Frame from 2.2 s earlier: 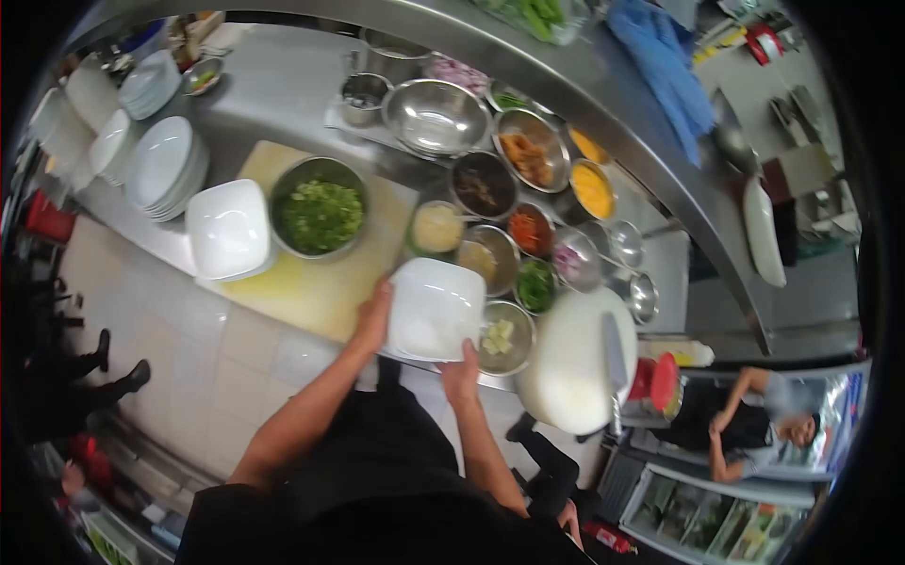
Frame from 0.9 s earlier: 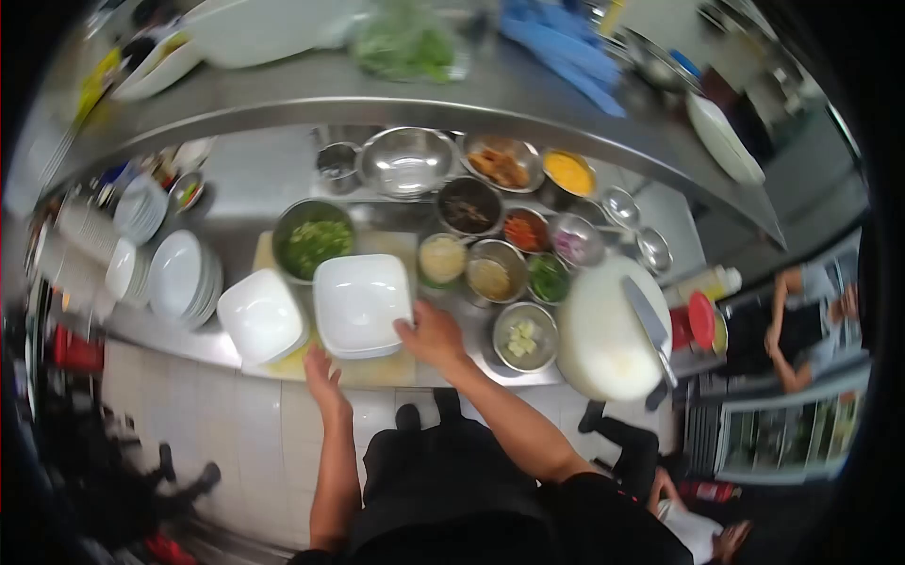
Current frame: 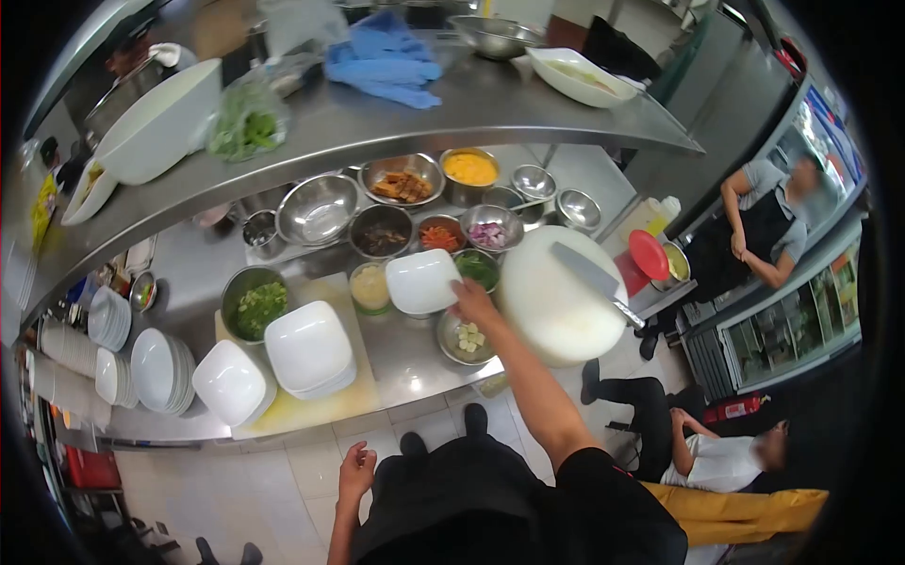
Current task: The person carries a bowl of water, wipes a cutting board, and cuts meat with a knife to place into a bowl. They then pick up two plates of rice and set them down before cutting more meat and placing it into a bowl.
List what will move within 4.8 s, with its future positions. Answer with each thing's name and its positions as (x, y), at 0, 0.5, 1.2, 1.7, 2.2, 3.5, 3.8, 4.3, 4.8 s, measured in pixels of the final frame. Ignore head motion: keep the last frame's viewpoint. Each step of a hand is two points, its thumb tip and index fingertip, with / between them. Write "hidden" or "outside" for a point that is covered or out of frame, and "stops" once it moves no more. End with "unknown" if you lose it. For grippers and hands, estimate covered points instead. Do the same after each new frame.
large chef's knife: (594, 280) (597, 274) (608, 294) (599, 311) (601, 305) (612, 284) (619, 296) (598, 315) (601, 309)
blue cloth: (385, 62) (385, 62) (385, 62) (391, 69) (582, 338) (458, 52) (442, 74) stops
left hand: (372, 450)/(364, 440) (462, 426)/(442, 404) (512, 258)/(503, 227) (409, 66)/(386, 49) (593, 315)/(589, 298) (602, 20)/(541, 11) (528, 76)/(509, 63) (390, 172)/(388, 159) (334, 158)/(331, 143)
right hand: (454, 280)/(455, 276) (603, 300)/(613, 280) (624, 326)/(622, 312) (617, 337)/(608, 326) (622, 335)/(608, 323) (626, 319)/(616, 303) (630, 325)/(622, 312) (610, 335)/(600, 330) (615, 330)/(605, 320)

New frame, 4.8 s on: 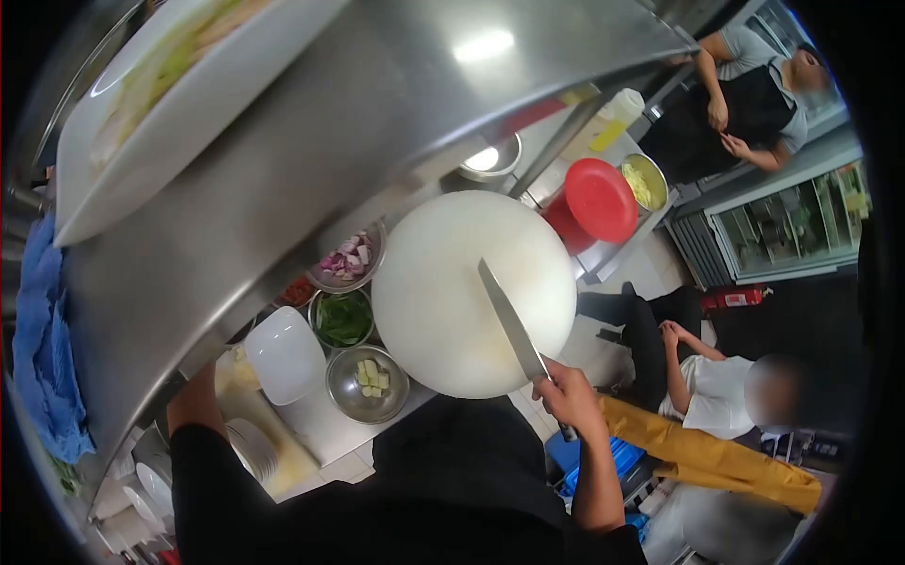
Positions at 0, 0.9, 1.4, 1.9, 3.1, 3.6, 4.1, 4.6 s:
large chef's knife: (520, 340) (557, 326) (573, 334) (579, 332) (547, 307) (551, 354) (533, 338) (513, 324)
piece of roast pork belly: hidden (495, 340) (511, 338) (506, 320) (495, 334) (497, 334) (499, 334) (493, 343)
left hand: (153, 245)/(143, 228) (519, 347)/(489, 364) (512, 374)/(513, 313) (526, 355)/(485, 300) (522, 349)/(508, 326) (518, 352)/(506, 328) (519, 354)/(504, 330) (509, 362)/(498, 340)
right hand: (542, 377)/(529, 354) (586, 348)/(585, 346) (592, 355)/(593, 351) (595, 359)/(593, 355) (567, 348)/(564, 331) (574, 378)/(573, 369) (559, 371)/(559, 360) (543, 365)/(545, 357)

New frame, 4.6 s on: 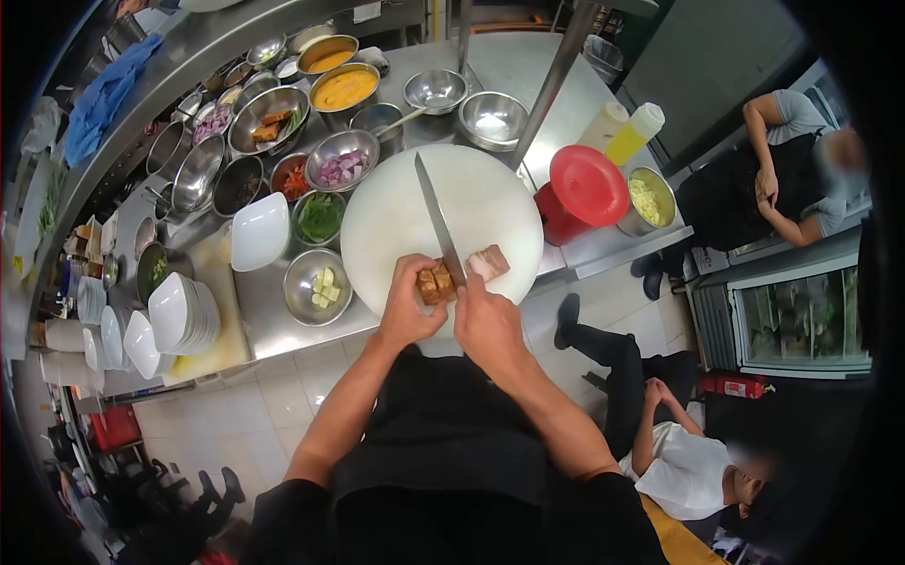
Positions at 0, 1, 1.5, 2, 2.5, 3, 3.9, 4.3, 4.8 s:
large chef's knife: (444, 237) (424, 245) (428, 274) (437, 287) (448, 289) (445, 324) (439, 325) (415, 287) (452, 302)
piece of roast pork belly: (438, 282) (450, 276) (462, 276) (465, 272) (476, 261) stops
left hand: (441, 295)/(432, 260) (423, 299)/(417, 268) (424, 302)/(417, 276) (415, 299)/(409, 273) (421, 317)/(418, 275) (418, 315)/(415, 287) (414, 318)/(408, 294) (413, 318)/(408, 296) (431, 314)/(423, 275)
right hand: (463, 292)/(470, 289) (446, 305)/(454, 300) (450, 320)/(458, 319) (456, 336)/(464, 327) (471, 326)/(482, 327) (464, 355)/(475, 352) (462, 362)/(474, 360) (440, 328)/(447, 325) (475, 345)/(487, 349)

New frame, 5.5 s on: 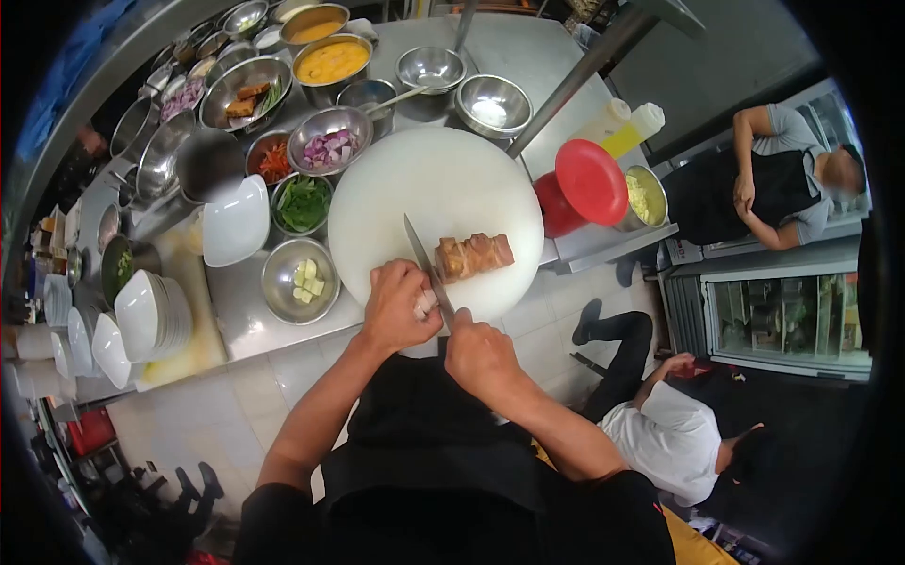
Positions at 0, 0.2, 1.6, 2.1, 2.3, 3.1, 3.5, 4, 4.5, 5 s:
large chef's knife: (434, 280) (452, 284) (554, 264) (555, 267) (552, 266) (553, 268) (554, 271) (556, 282) (461, 327) (425, 288)
cut chunk of pork belly: hidden hidden (567, 322) (567, 322) (519, 296) (451, 303) (444, 297) (429, 292) (417, 293) (419, 289)
left hand: (429, 304)/(426, 281) (435, 307)/(428, 276) (444, 195)/(437, 163) (416, 277)/(401, 236) (436, 277)/(435, 243) (420, 316)/(408, 260) (424, 317)/(418, 259) (402, 309)/(397, 271) (412, 312)/(411, 277) (413, 307)/(412, 286)
right hand: (464, 334)/(467, 326) (485, 338)/(491, 333) (551, 320)/(552, 314) (553, 320)/(552, 311) (557, 316)/(556, 309) (560, 312)/(560, 308) (557, 318)/(557, 312) (562, 317)/(566, 316) (489, 360)/(501, 360) (460, 336)/(468, 330)

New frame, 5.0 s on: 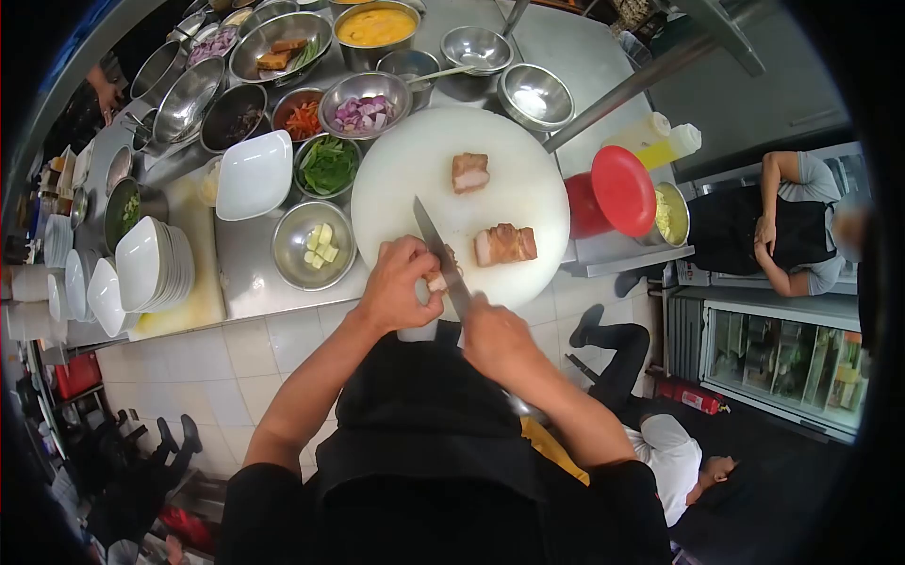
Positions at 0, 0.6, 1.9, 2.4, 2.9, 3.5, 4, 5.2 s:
large chef's knife: (448, 271) (470, 314) (455, 264) (570, 261) (584, 243) (567, 247) (564, 249) (589, 245)
cut chunk of pork belly: (440, 271) (440, 266) (441, 275) (451, 268) (444, 268) (483, 170) hidden (473, 182)
left hand: (432, 288)/(434, 267) (430, 290)/(428, 266) (442, 286)/(443, 261) (467, 285)/(464, 245) (463, 276)/(466, 253) (498, 177)/(501, 151) (486, 178)/(494, 155) (488, 258)/(499, 208)
right hand: (477, 326)/(486, 321) (497, 352)/(508, 353) (476, 322)/(481, 314) (562, 320)/(565, 317) (569, 300)/(574, 286) (572, 280)/(577, 282) (557, 283)/(558, 267) (575, 292)/(576, 284)

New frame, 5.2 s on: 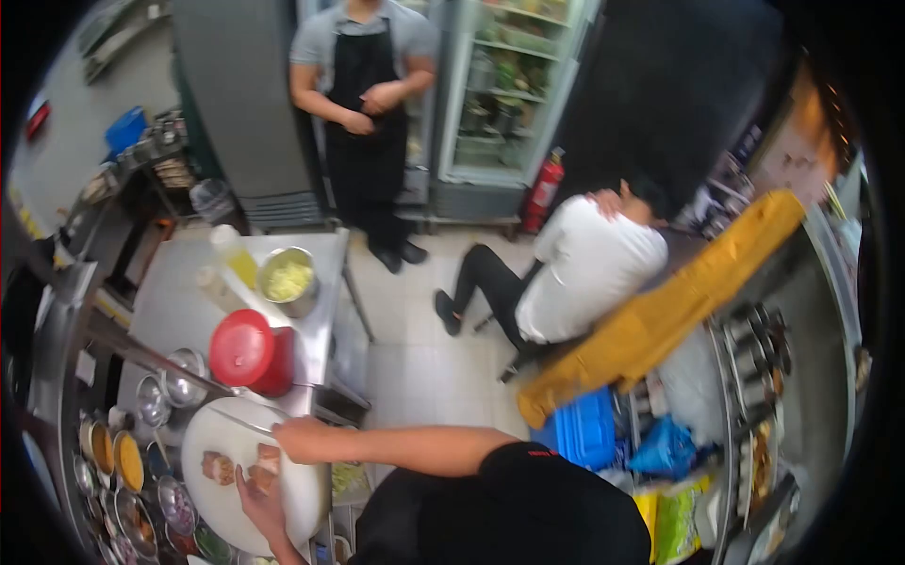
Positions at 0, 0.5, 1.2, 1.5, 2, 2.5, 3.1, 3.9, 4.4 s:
large chef's knife: (252, 425) (252, 427) (255, 482) (260, 469) stops
piece of roast pork belly: (263, 477) (266, 508) (277, 509) stops
left hand: (273, 484)/(238, 465) (269, 513)/(244, 505) (277, 526)/(251, 518) (276, 523)/(252, 514) (294, 514)/(252, 502) (292, 513)/(254, 501) (264, 540)/(253, 533) (259, 529)/(258, 529) (263, 524)/(263, 525)
right hand: (287, 445)/(289, 435) (291, 434)/(286, 427) (293, 490)/(286, 477) (297, 483)/(298, 476) (300, 484)/(293, 471) (299, 483)/(293, 472) (296, 488)/(292, 477) (302, 482)/(291, 468) (301, 483)/(297, 474)

